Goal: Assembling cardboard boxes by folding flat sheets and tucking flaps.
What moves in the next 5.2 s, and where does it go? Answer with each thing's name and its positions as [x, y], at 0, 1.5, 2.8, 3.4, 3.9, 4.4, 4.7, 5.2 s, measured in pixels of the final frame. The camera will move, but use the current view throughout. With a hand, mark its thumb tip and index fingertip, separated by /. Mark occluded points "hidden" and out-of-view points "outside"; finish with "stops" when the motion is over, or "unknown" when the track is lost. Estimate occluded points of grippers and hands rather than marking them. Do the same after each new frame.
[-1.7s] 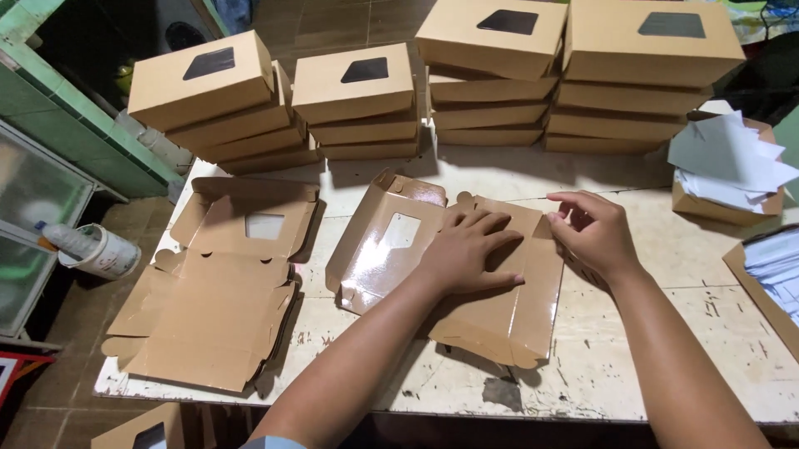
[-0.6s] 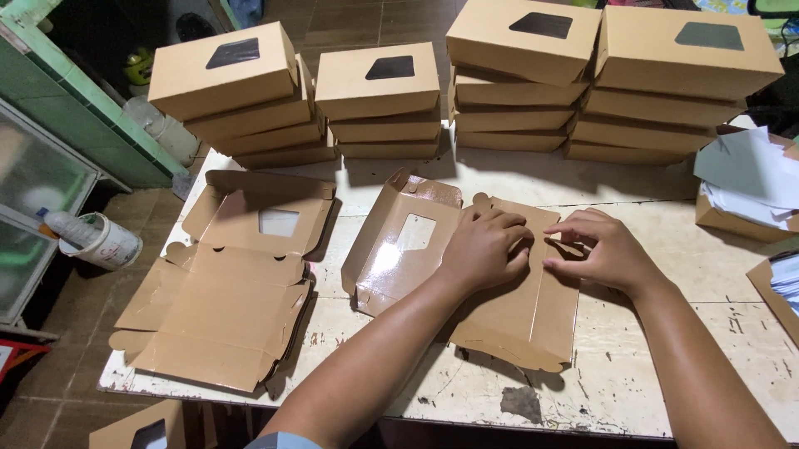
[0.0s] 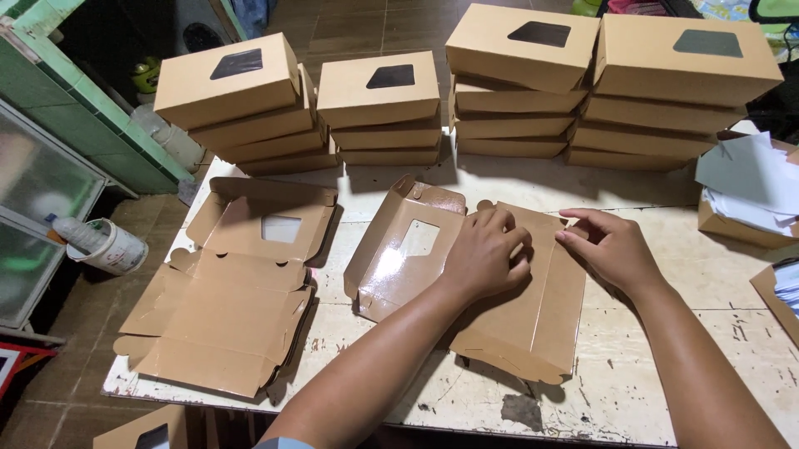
flat brown cardboard box blank with window: [472, 274] [471, 277] [495, 277] [493, 288] [499, 291] [502, 283] stops
left hand: [527, 260]/[524, 243] [501, 217]/[482, 191] [496, 227]/[483, 196] [481, 240]/[479, 201] [487, 241]/[485, 217] [492, 237]/[464, 217] [466, 218]/[459, 194] [463, 215]/[446, 183]
right hand: [560, 238]/[560, 216] [528, 265]/[540, 268] [578, 236]/[576, 203] [522, 242]/[528, 237] [512, 278]/[526, 252] [544, 238]/[529, 217] [548, 233]/[541, 200] [525, 245]/[517, 223]

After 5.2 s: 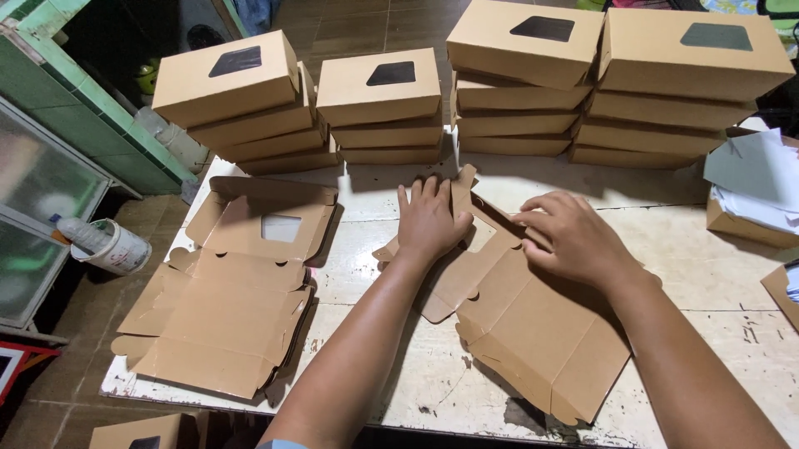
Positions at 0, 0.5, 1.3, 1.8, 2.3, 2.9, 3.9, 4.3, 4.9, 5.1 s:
flat brown cardboard box blank with window: [503, 282] [503, 280] [513, 286] [511, 308] [508, 313] [518, 311] [508, 304] stops
left hand: [463, 215]/[446, 182] [461, 215]/[447, 182] [505, 239]/[472, 206] [505, 252]/[504, 229] [501, 252]/[507, 231] [498, 252]/[509, 239] [461, 210]/[460, 188] [479, 216]/[481, 206] [450, 210]/[459, 190] [456, 213]/[464, 191]
right hand: [526, 245]/[518, 223] [509, 250]/[507, 237] [560, 225]/[554, 213] [558, 202]/[555, 198] [536, 230]/[536, 222] [560, 211]/[559, 196] [575, 213]/[568, 201] [576, 212]/[569, 201] [561, 210]/[556, 194] [535, 226]/[533, 200]

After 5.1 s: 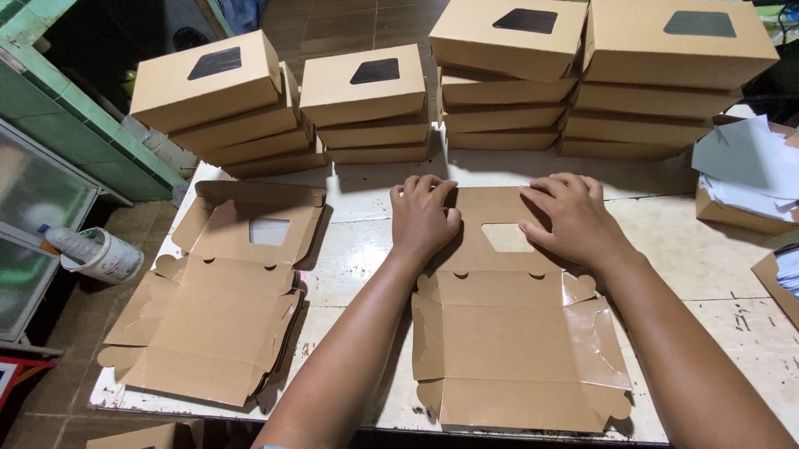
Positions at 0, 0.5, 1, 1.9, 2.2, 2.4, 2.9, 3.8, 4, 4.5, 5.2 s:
flat brown cardboard box blank with window: [503, 297] [503, 300] [504, 302] [512, 303] [528, 309] [527, 307] [516, 309] [525, 289] [529, 282] [530, 279] [536, 268]
left hand: [447, 211]/[454, 188] [464, 220]/[460, 214] [468, 226]/[461, 223] [468, 208]/[478, 200] [485, 238]/[488, 230] [495, 258]/[491, 229] [493, 250]/[496, 227] [486, 242]/[497, 225] [497, 267]/[510, 251] [506, 242]/[516, 221] [478, 221]/[495, 184]
right hand: [526, 222]/[523, 195] [522, 232]/[526, 223] [519, 234]/[519, 223] [559, 200]/[555, 194] [556, 202]/[554, 195] [548, 203]/[551, 197] [502, 260]/[501, 223] [521, 243]/[522, 217] [524, 238]/[530, 213] [522, 241]/[544, 214] [509, 268]/[506, 229]

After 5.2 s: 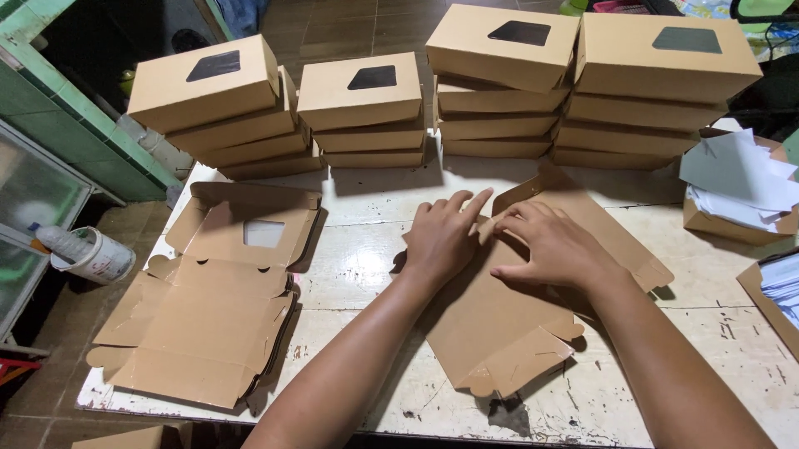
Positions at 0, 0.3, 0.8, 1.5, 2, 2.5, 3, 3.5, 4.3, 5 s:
flat brown cardboard box blank with window: [527, 274] [532, 264] [535, 262] [540, 257] [540, 254] [542, 253] [540, 254] [546, 255] [541, 256] [555, 248]
left hand: [470, 227]/[488, 191] [495, 246]/[514, 201] [477, 257]/[490, 236] [444, 219]/[458, 170] [452, 221]/[449, 156] [446, 224]/[452, 159] [429, 205]/[415, 152] [445, 209]/[410, 156] [464, 226]/[464, 163] [503, 282]/[519, 204]
right hand: [501, 274]/[498, 235] [517, 259]/[515, 222] [505, 253]/[519, 219] [507, 253]/[523, 221] [510, 248]/[529, 218] [511, 249]/[528, 219] [501, 274]/[529, 219] [498, 271]/[527, 217] [523, 269]/[530, 216] [537, 259]/[529, 221]

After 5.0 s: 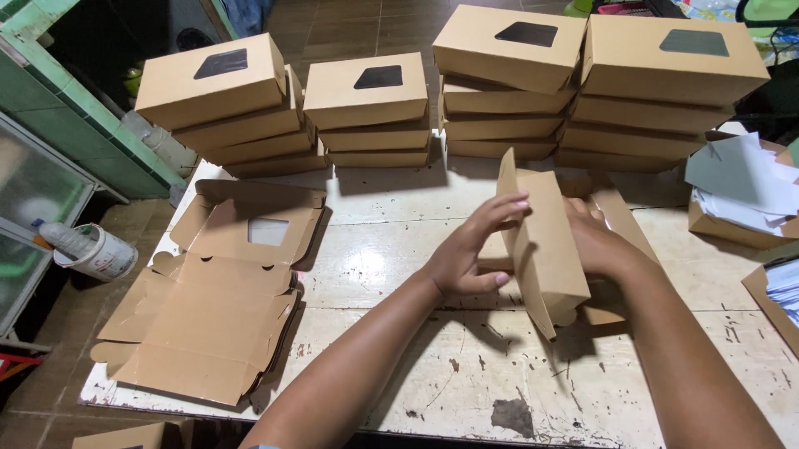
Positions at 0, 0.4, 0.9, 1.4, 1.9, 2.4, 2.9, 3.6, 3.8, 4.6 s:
flat brown cardboard box blank with window: [562, 249] [565, 250] [558, 254] [538, 280] [527, 312] [521, 312] [524, 299] [510, 272] stops
left hand: [511, 282]/[527, 205] [508, 273]/[546, 231] [516, 256]/[512, 238] [384, 188]/[397, 151] [491, 255]/[504, 239] [476, 251]/[501, 207] [448, 204]/[448, 202] [426, 186]/[433, 168] [431, 183]/[441, 159] [428, 191]/[439, 176]
right hand: [543, 260]/[535, 222] [548, 256]/[535, 223] [541, 273]/[526, 224] [526, 267]/[523, 237] [518, 278]/[498, 260] [525, 254]/[517, 250] [527, 267]/[513, 253] [529, 272]/[537, 264] [520, 270]/[527, 256] [522, 278]/[533, 263]

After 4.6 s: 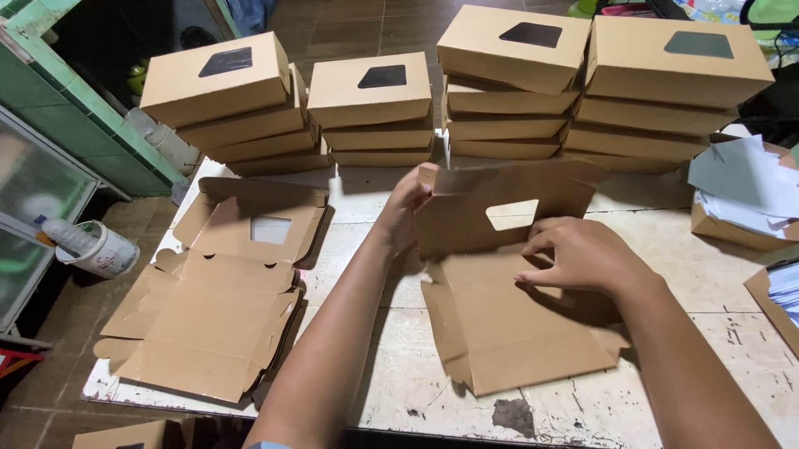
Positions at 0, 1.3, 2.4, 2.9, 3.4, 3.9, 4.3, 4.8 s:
flat brown cardboard box blank with window: [514, 269] [489, 278] [458, 253] [436, 254] [443, 261] [449, 269] stops
left hand: [429, 191]/[440, 176] [520, 307]/[525, 235] [519, 258]/[510, 178] [496, 225]/[511, 215] [497, 231]/[504, 220] [516, 245]/[525, 237] [523, 254]/[537, 250] [526, 251]/[536, 248]
right hand: [522, 278]/[533, 263] [551, 220]/[553, 213] [555, 196]/[550, 194] [535, 207]/[531, 205] [562, 201]/[526, 206] [558, 239]/[547, 235] [556, 248]/[556, 243] [540, 241]/[555, 238]

